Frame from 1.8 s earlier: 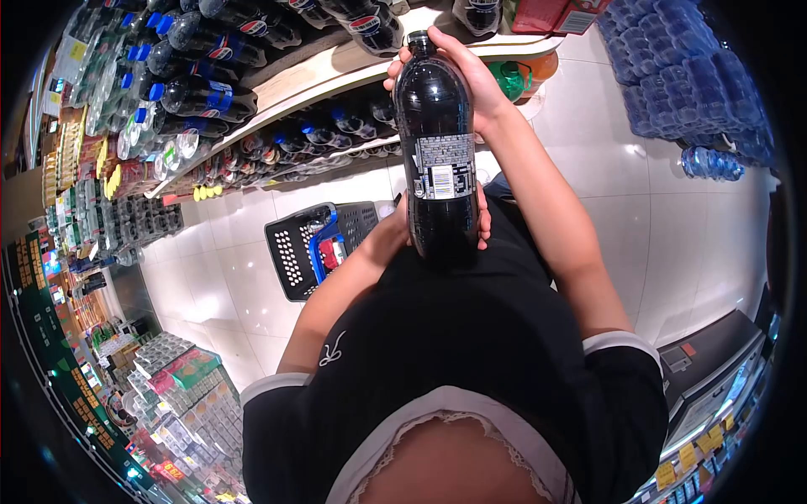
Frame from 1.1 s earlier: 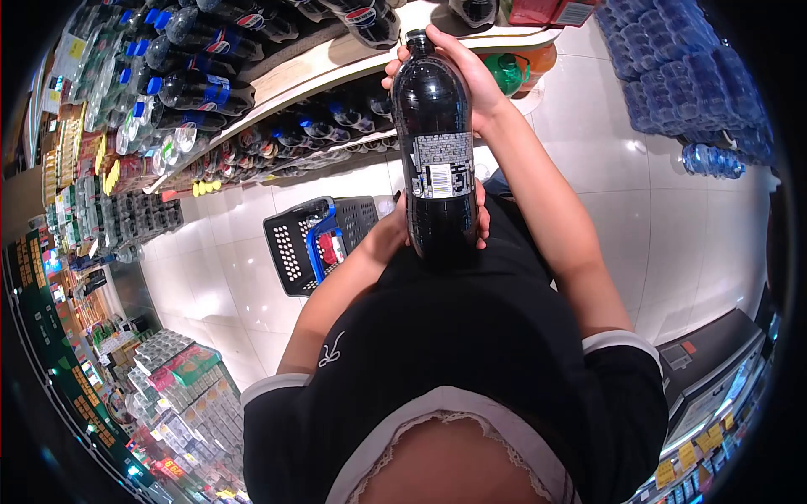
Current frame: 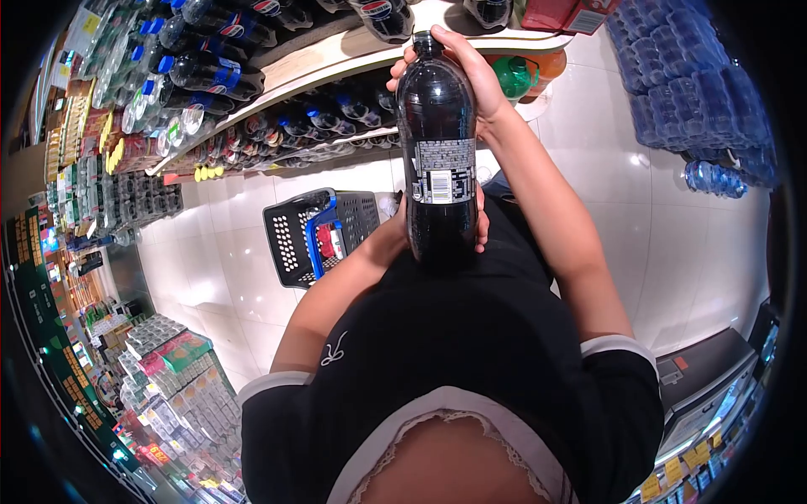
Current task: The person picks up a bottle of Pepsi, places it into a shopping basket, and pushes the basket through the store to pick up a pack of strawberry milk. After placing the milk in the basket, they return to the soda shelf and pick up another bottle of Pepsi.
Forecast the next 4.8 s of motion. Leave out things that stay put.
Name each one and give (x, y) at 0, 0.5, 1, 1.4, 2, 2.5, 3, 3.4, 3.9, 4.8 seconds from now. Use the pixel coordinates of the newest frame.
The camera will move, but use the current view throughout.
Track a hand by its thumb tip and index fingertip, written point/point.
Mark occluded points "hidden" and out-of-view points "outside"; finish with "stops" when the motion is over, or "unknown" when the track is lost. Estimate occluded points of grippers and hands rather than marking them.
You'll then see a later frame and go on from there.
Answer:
large black-capped Pepsi bottle: (439, 151) (438, 155) (432, 155) (350, 168) (273, 248) (280, 266) (318, 231) (329, 227) (329, 227) hidden
large black-capped Pepsi bottle: (382, 13) (382, 13) (382, 13) (382, 13) (382, 13) (382, 13) (382, 13) (382, 13) (382, 13) outside
left hand: (430, 174)/(479, 207) (428, 169)/(477, 206) (423, 167)/(470, 203) (297, 185)/(343, 156) (269, 270)/(270, 246) (319, 296)/(322, 280) (318, 253)/(319, 252) (320, 251)/(323, 255) (293, 242)/(290, 239) (375, 168)/(373, 156)
right hand: (437, 28)/(410, 59) (436, 28)/(405, 62) (432, 34)/(406, 65) (340, 50)/(323, 80) (248, 205)/(253, 202) (260, 248)/(264, 243) (323, 225)/(318, 228) (336, 233)/(337, 231) (277, 178)/(284, 177) outside

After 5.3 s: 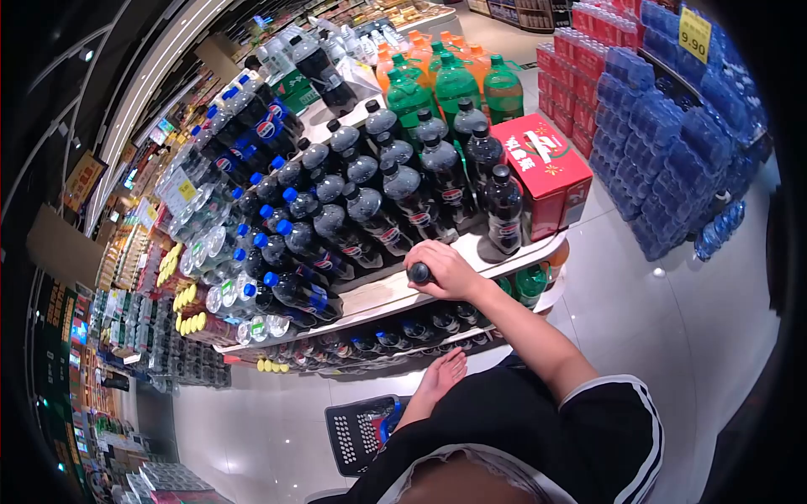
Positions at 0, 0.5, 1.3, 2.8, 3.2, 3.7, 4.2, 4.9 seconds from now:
large black-capped Pepsi bottle: (430, 275) (476, 344) (491, 348) (487, 347) (492, 345) (493, 345) (496, 345) (488, 346)
left hand: (446, 355)/(461, 349) (502, 345)/(529, 360) (522, 375)/(530, 377) (518, 365)/(528, 374) unknown
right hand: (412, 281)/(415, 264) (436, 297)/(436, 311) (472, 275)/(468, 297) (466, 274)/(463, 293) (476, 271)/(472, 289) (476, 272)/(472, 290) (481, 271)/(477, 290) (477, 271)/(472, 299)

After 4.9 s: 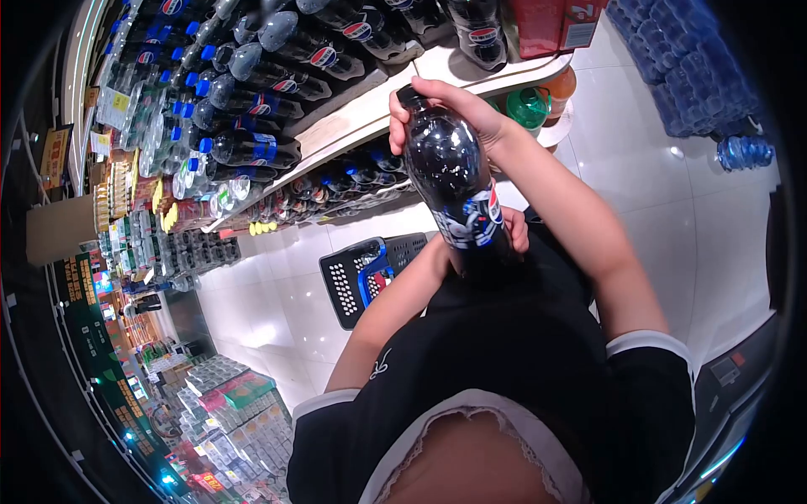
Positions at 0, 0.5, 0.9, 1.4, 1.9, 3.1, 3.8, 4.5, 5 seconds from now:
large black-capped Pepsi bottle: (459, 186) (461, 181) (471, 188) (457, 188) (469, 176) (481, 171) (480, 167) (482, 170) (484, 176)
left hand: (501, 224)/(511, 236) (488, 216)/(517, 226) (499, 207)/(526, 223) (465, 194)/(497, 192) (436, 174)/(501, 181) (435, 168)/(511, 187) (435, 163)/(510, 184) (439, 165)/(512, 186) (442, 170)/(513, 191)
right hand: (412, 78)/(409, 120) (416, 73)/(408, 109) (424, 76)/(429, 110) (414, 92)/(413, 113) (434, 88)/(425, 107) (460, 74)/(454, 94) (461, 70)/(457, 89) (463, 72)/(459, 91) (467, 77)/(462, 97)

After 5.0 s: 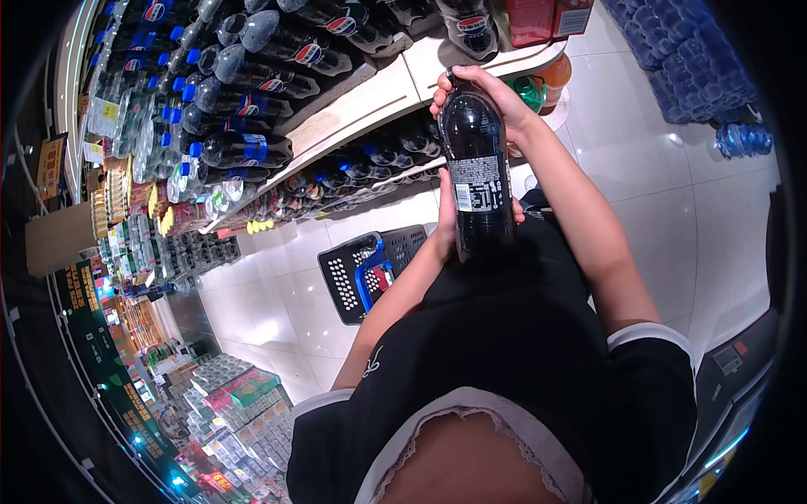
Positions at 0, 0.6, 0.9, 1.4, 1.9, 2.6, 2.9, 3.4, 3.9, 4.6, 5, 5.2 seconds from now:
large black-capped Pepsi bottle: (477, 170) (476, 177) (481, 180) (486, 182) (485, 183) (494, 184) (500, 181) (498, 175) (489, 157) (518, 125) (510, 129) (505, 132)
left hand: (433, 165)/(508, 185) (430, 173)/(506, 190) (435, 176)/(511, 193) (440, 175)/(515, 197) (438, 176)/(513, 198) (447, 176)/(521, 200) (454, 173)/(528, 197) (453, 168)/(525, 191) (445, 152)/(517, 176) (473, 120)/(544, 146) (467, 125)/(539, 147) (461, 130)/(533, 150)
right hand: (456, 68)/(451, 90) (453, 73)/(448, 96) (460, 76)/(456, 99) (472, 76)/(464, 98) (468, 77)/(463, 99) (481, 77)/(474, 100) (488, 75)/(482, 99) (486, 70)/(480, 93) (474, 58)/(469, 78) (506, 24)/(499, 44) (494, 31)/(490, 50) (489, 33)/(485, 54)

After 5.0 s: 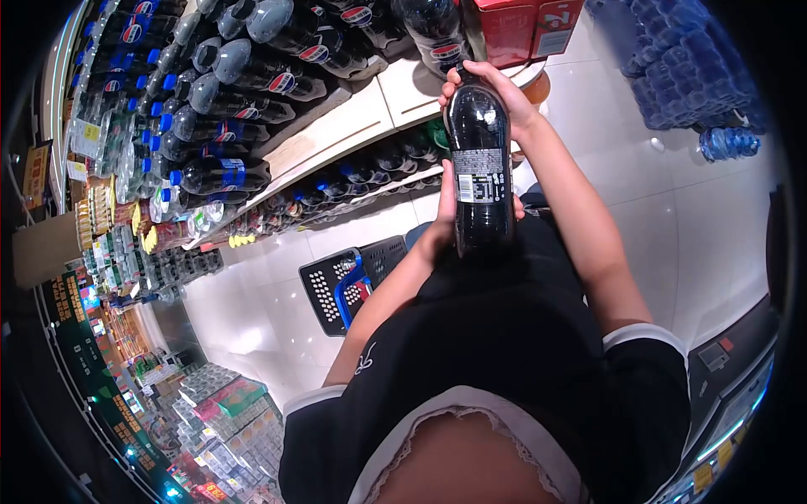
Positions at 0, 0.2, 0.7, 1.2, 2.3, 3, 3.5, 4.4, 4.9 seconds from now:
large black-capped Pepsi bottle: (480, 163) (475, 166) (445, 177) (415, 177) (442, 163) (378, 234) (286, 332) (343, 274) (328, 283)
black wheeled shopping basket with blue handle: (348, 285) (348, 285) (348, 285) (348, 285) (348, 285) (348, 285) (348, 285) (365, 285) (354, 293)
left hand: (438, 157)/(510, 179) (432, 162)/(504, 182) (405, 173)/(476, 189) (378, 172)/(447, 191) (406, 158)/(473, 173) (363, 234)/(410, 223) (288, 318)/(311, 293) (345, 306)/(338, 289) (347, 309)/(346, 300)
right hand: (468, 62)/(463, 83) (462, 65)/(457, 87) (428, 79)/(424, 101) (401, 83)/(396, 104) (431, 67)/(424, 86) (388, 119)/(387, 139) (302, 303)/(286, 297) (357, 271)/(343, 256) (355, 291)/(348, 289)

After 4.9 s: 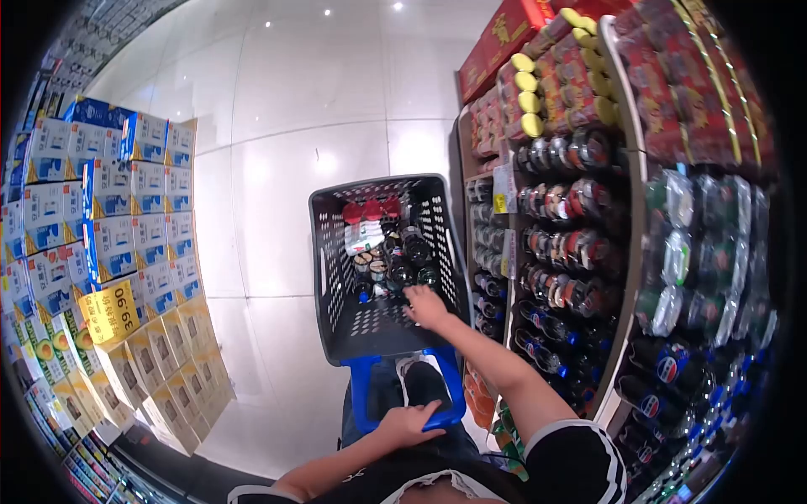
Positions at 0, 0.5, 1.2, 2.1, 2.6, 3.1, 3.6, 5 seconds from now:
large black-capped Pepsi bottle: (398, 266) (404, 284) (399, 232) (391, 125) (384, 76) (375, 37) (381, 10) outside
large black-capped Pepsi bottle: (417, 247) (438, 305) (432, 252) (422, 115) (406, 51) outside outside outside
black wheeled shopping basket with blue handle: (388, 271) (398, 287) (392, 225) (377, 93) (367, 45) (367, 19) outside outside
left hand: (440, 432)/(440, 404) (413, 424)/(404, 408) (403, 366)/(391, 346) (388, 176)/(374, 162) (376, 83)/(363, 76) (370, 26)/(366, 22) outside outside
right hand: (406, 310)/(407, 290) (420, 419)/(430, 401) (414, 362)/(427, 342) (396, 179)/(411, 167) (388, 80)/(406, 85) (389, 28)/(402, 24) outside outside

